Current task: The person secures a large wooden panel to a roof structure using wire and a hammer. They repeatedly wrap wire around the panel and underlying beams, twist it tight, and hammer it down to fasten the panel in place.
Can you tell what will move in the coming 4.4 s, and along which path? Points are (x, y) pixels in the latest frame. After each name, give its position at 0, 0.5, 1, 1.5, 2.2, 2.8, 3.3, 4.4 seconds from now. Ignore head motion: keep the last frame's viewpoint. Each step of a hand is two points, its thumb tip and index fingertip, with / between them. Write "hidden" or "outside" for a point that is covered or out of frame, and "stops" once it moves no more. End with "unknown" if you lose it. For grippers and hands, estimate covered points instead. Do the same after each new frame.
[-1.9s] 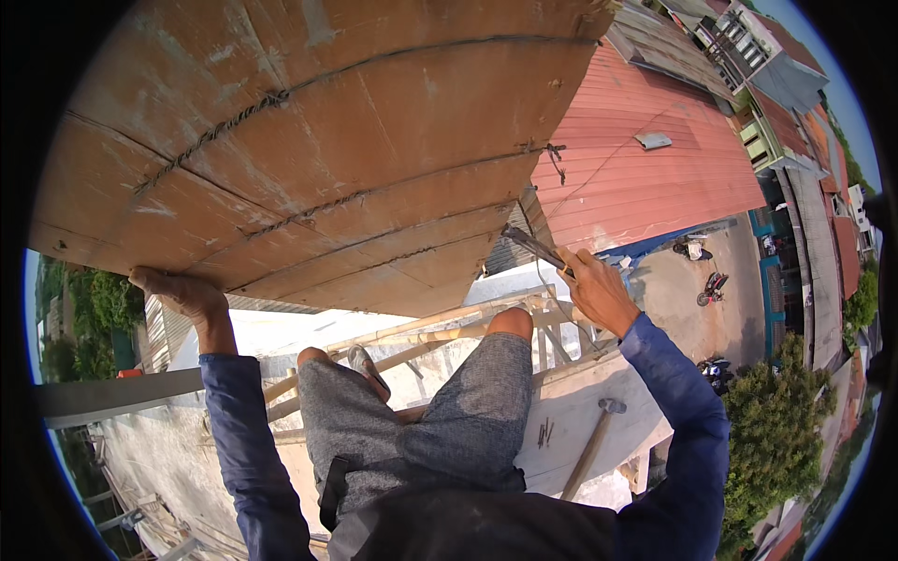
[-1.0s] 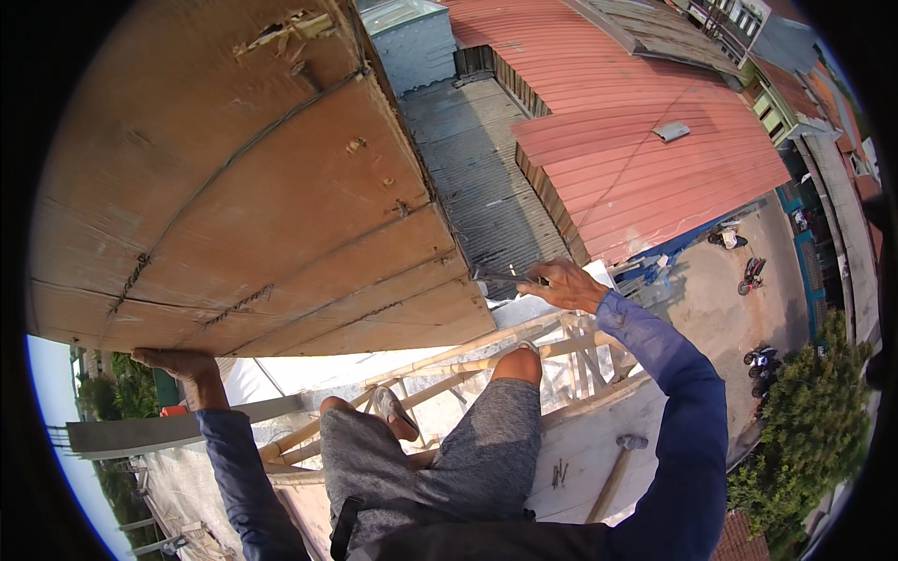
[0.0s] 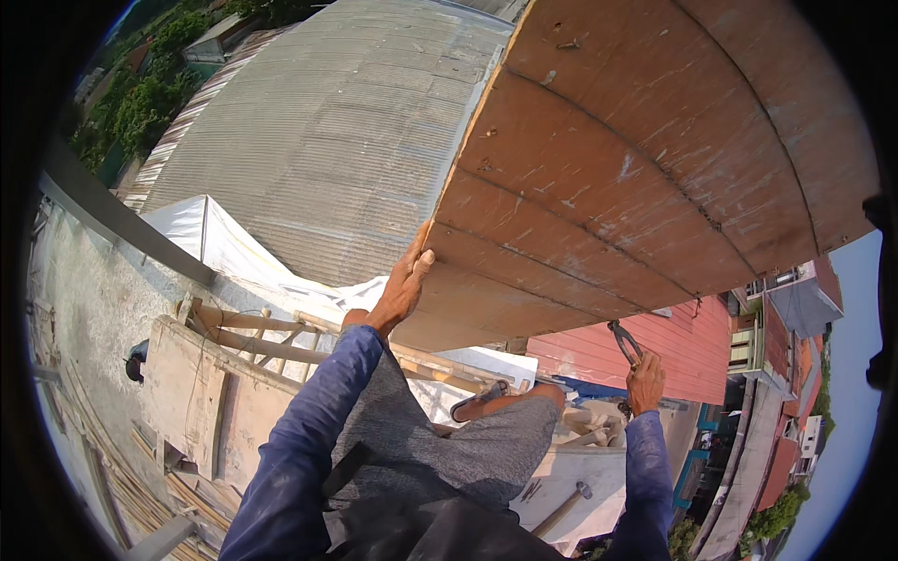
metal pincer pliers: (627, 344) (640, 348) (622, 347) (615, 346) (620, 379) (622, 343) (614, 342) (612, 344)
long thin tie wire: (519, 290) (519, 290) (519, 290) (519, 290) (519, 290) (577, 316) (570, 311) (582, 321)
left hand: (432, 253)/(428, 224) (448, 262)/(423, 228) (420, 269)/(404, 250) (428, 199)/(434, 207) (436, 321)/(432, 328) (594, 325)/(595, 320) (587, 321)/(589, 314) (593, 330)/(594, 324)
right hand: (637, 365)/(644, 357) (640, 364)/(649, 359) (627, 370)/(636, 361) (615, 368)/(619, 363) (609, 394)/(602, 402) (632, 365)/(637, 344) (624, 361)/(632, 341) (622, 373)/(625, 349)

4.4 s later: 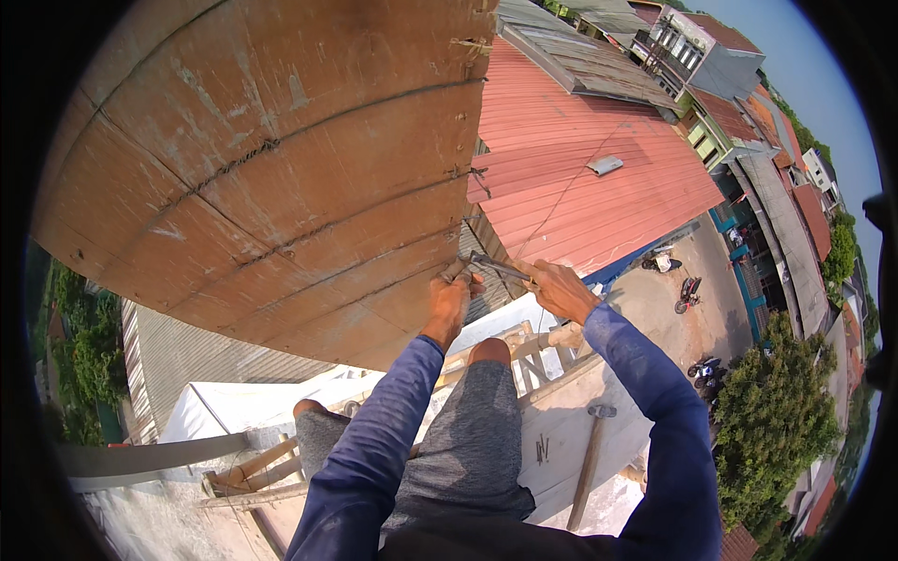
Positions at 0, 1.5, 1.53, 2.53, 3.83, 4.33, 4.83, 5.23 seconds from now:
long thin tie wire: (464, 266) (462, 271) (462, 272) (455, 318) (469, 310) (461, 313) (463, 311) (449, 319)
left hand: (468, 272)/(471, 263) (456, 289)/(464, 296) (464, 291)/(472, 299) (461, 343)/(466, 348) (487, 333)/(499, 348) (464, 336)/(482, 349) (460, 342)/(476, 353) (447, 343)/(462, 354)
right hand: (535, 286)/(518, 261) (522, 294)/(537, 292) (521, 295)/(536, 292) (515, 294)/(535, 294) (525, 286)/(538, 279) (516, 291)/(539, 293) (517, 292)/(538, 290) (524, 291)/(541, 288)

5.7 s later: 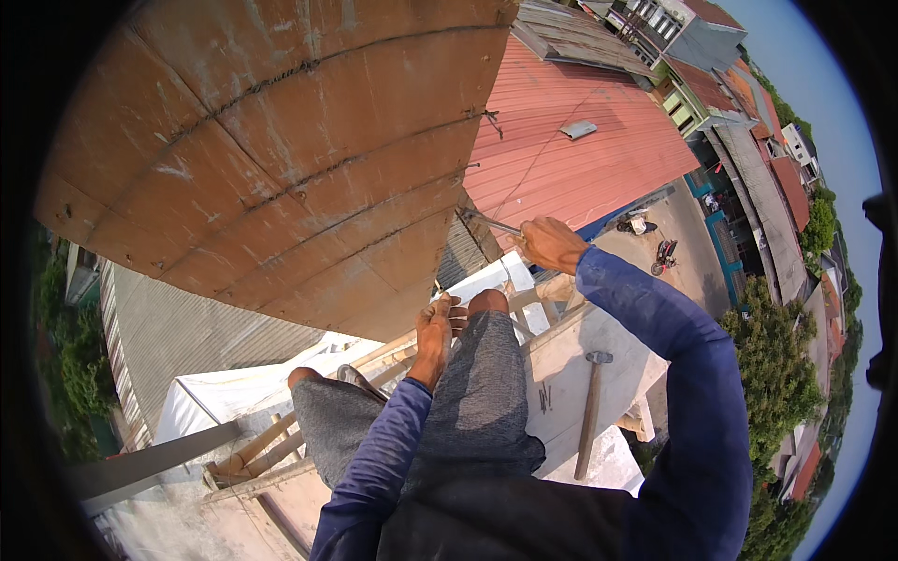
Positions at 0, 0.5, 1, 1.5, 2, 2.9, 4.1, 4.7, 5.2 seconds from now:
metal pincer pliers: (497, 226) (495, 233) (493, 234) (495, 223) (503, 238) (540, 290) (494, 218) (482, 238) (509, 245)
long thin tie wire: (445, 271) (443, 280) (440, 281) (438, 283) (442, 269) (491, 253) (471, 274) (479, 261) (470, 224)
left hand: (445, 293)/(460, 303) (445, 303)/(460, 314) (438, 306)/(451, 315) (437, 306)/(448, 313) (444, 273)/(454, 282) (472, 215)/(484, 216) (475, 234)/(480, 239) (481, 224)/(476, 235) (495, 215)/(498, 219)
right hand: (518, 238)/(534, 236) (513, 247)/(530, 253) (507, 242)/(528, 249) (506, 242)/(530, 243) (496, 248)/(518, 263) (528, 303)/(535, 319) (517, 228)/(497, 200) (488, 254)/(497, 255) (529, 266)/(533, 238)

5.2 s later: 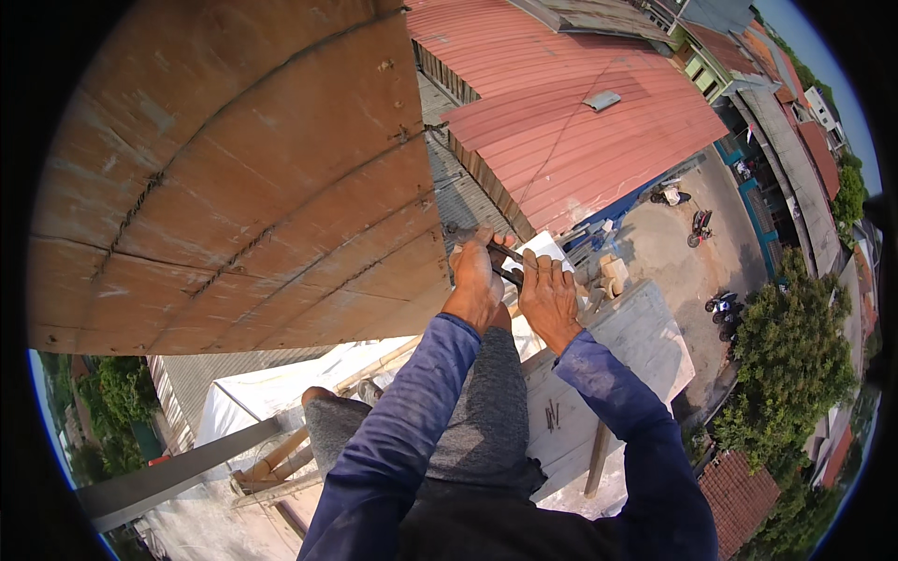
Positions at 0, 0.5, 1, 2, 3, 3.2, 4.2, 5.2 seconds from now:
metal pincer pliers: (502, 258) (497, 271) (491, 261) (488, 263) (480, 267) (485, 274) (462, 351) (659, 352)
long thin tie wire: (456, 238) (454, 241) (444, 235) (438, 237) (436, 234) (442, 236) (431, 332) (346, 372)
left hand: (485, 225)/(488, 229) (470, 213)/(483, 238) (466, 208)/(477, 235) (472, 212)/(482, 238) (465, 216)/(479, 244) (457, 216)/(474, 241) (430, 330)/(439, 335) (323, 349)/(331, 347)
right hand: (526, 279)/(528, 249) (497, 291)/(507, 302) (505, 285)/(515, 276) (496, 296)/(513, 298) (489, 300)/(506, 309) (496, 302)/(507, 314) (475, 401)/(458, 387) (643, 379)/(659, 374)

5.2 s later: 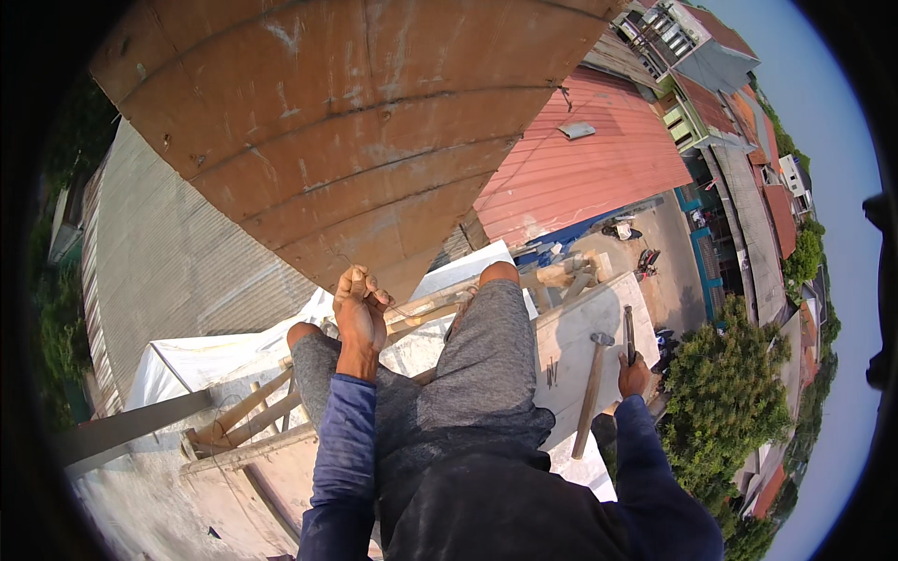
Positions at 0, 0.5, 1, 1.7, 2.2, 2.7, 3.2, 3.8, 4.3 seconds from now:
metal pincer pliers: (630, 338) (618, 342) hidden hidden hidden hidden (607, 349) stops
long thin tie wire: (376, 299) (403, 345) (405, 333) (327, 367) (326, 384) (305, 365) (277, 215) (252, 258) (286, 342)
left hand: (356, 271)/(364, 270) (376, 296)/(391, 302) (391, 346)/(404, 358) (319, 385)/(337, 393) (329, 402)/(357, 402) (300, 373)/(325, 371) (263, 192)/(269, 194) (244, 272)/(254, 260) (233, 403)/(218, 397)
right hand: (621, 354)/(633, 353) (620, 350)/(625, 349) (411, 299)/(416, 305) (315, 316)/(314, 320) (315, 354)/(330, 369) (307, 303)/(314, 303) (367, 363)/(370, 346) (304, 310)/(314, 291) (308, 352)/(320, 346)

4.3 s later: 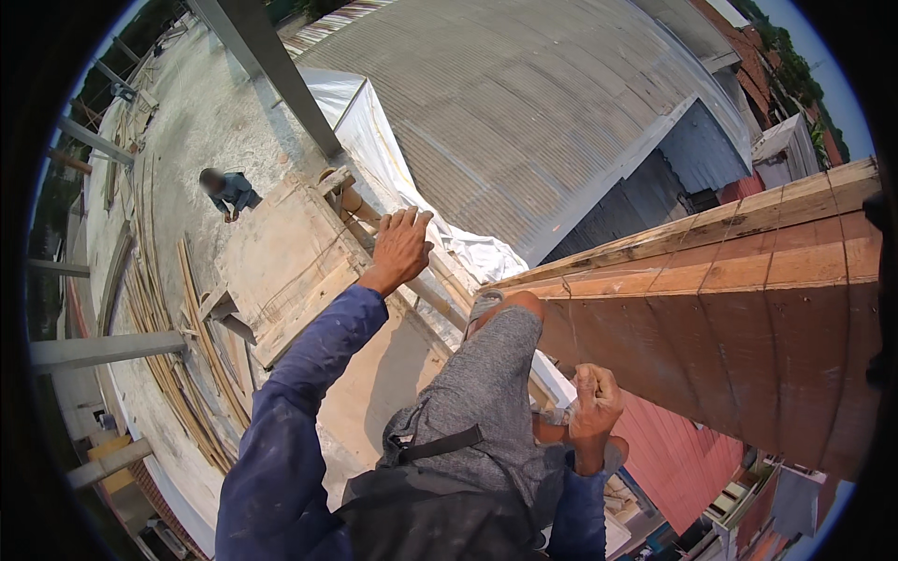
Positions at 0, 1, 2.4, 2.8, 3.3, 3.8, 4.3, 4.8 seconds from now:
long thin tie wire: (574, 337) (493, 379) (613, 428) (607, 444) (599, 431) (361, 408) (388, 380) (285, 414)
left hand: (431, 246)/(430, 224) (433, 434)/(447, 419) (609, 397)/(614, 379) (622, 396)/(618, 403) (613, 396)/(584, 406) (517, 426)/(504, 436) (311, 377)/(329, 373) (160, 334)/(167, 329)
right hand: (582, 369)/(580, 371) (569, 322)/(560, 309) (612, 459)/(614, 462) (600, 466)/(611, 469) (600, 441)/(595, 442) (628, 432)/(625, 439) (639, 400)/(641, 405) (615, 344)/(620, 345)

